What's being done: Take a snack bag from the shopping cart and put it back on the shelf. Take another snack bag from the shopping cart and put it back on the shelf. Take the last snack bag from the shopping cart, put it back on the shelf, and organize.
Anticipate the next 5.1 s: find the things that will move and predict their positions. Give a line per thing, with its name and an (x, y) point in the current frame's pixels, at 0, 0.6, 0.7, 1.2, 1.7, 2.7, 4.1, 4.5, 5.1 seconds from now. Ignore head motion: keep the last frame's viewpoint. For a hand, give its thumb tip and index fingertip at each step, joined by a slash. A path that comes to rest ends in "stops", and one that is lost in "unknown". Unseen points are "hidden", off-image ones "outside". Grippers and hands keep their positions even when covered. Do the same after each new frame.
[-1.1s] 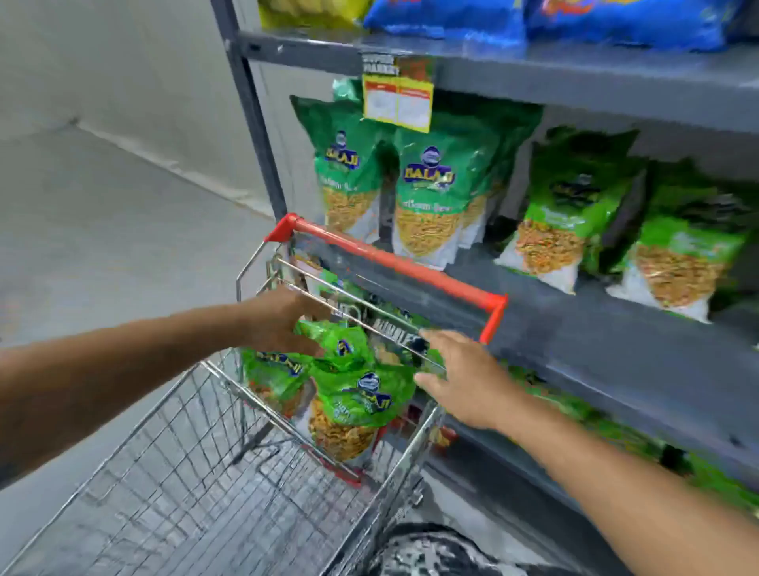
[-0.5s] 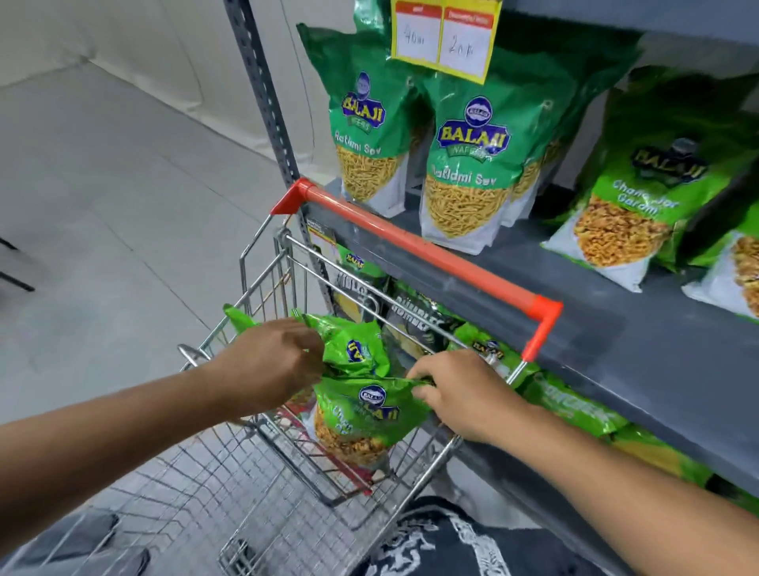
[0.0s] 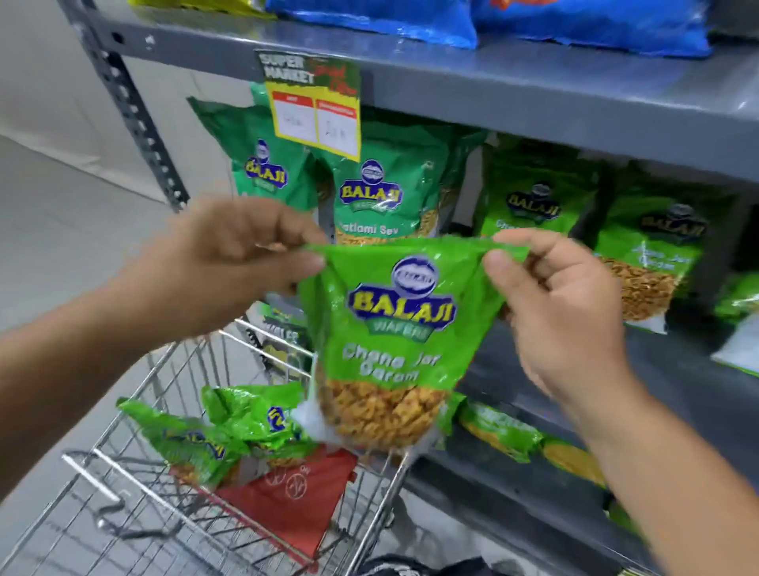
green Balaji Chana Jor Garam snack bag: (397, 338) (522, 256) (517, 263) (519, 260) (513, 260) stops
green Balaji Chana Jor Garam snack bag: (263, 419) (263, 419) (263, 419) (263, 419) (263, 419) (365, 374) (661, 298) (645, 295) (645, 295)
green Balaji Chana Jor Garam snack bag: (190, 444) (190, 444) (190, 444) (190, 444) (190, 444) (190, 444) (190, 444) (190, 444) (177, 435)
left hand: (327, 267)/(327, 256) (480, 207)/(477, 194) (482, 217)/(477, 204) (465, 247)/(461, 234) (217, 377)/(228, 373) (324, 370)/(338, 357) unknown
right hand: (488, 254)/(491, 237) (592, 209)/(590, 225) (584, 223)/(585, 226) (583, 225)/(611, 218) (319, 444)/(313, 404) (413, 365)/(402, 348) (693, 315)/(685, 324) (381, 433)/(378, 408) (229, 477)/(230, 450)

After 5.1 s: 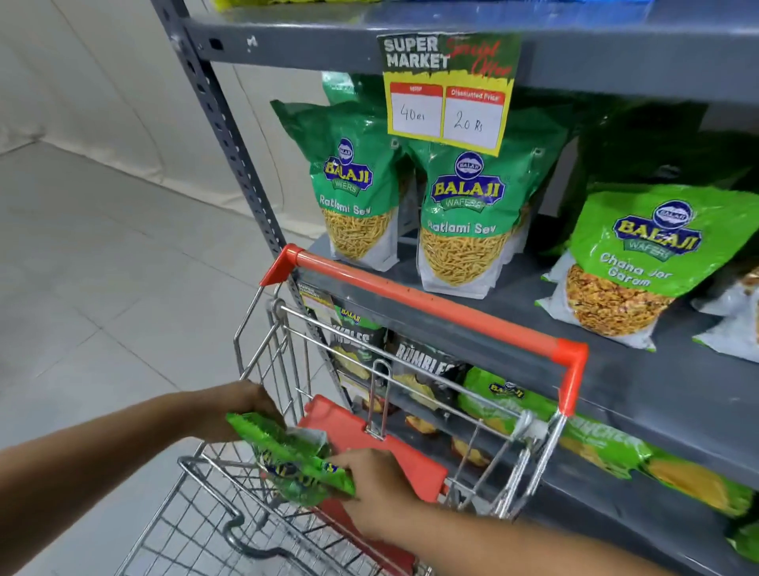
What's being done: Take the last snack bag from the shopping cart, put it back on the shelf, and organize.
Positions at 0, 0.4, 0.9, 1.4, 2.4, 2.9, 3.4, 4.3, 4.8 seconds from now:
green Balaji Chana Jor Garam snack bag: (735, 323) (735, 323) (735, 323) (735, 323) (735, 323) (735, 323) (735, 323) outside outside
green Balaji Chana Jor Garam snack bag: (293, 458) (405, 383) outside outside outside outside outside outside outside
left hand: (280, 434)/(285, 436) (363, 378)/(313, 372) outside/(737, 345) outside outside outside outside outside/(727, 317) outside/(721, 322)
right hand: (331, 494)/(327, 465) (449, 381)/(475, 427) outside outside outside unknown

